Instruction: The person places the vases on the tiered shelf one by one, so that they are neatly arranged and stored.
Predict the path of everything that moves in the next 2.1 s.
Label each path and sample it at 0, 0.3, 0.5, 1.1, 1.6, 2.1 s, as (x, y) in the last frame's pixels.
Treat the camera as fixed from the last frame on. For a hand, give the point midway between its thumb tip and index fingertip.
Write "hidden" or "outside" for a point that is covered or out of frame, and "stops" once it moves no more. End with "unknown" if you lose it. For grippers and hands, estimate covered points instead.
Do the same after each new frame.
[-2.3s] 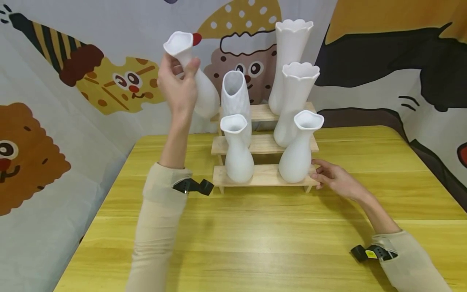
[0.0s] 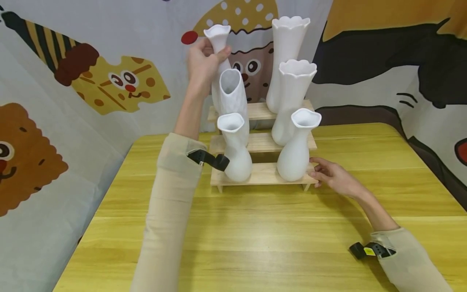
left hand: (226, 45) (226, 45) (226, 44) (225, 44) (218, 43) (205, 46)

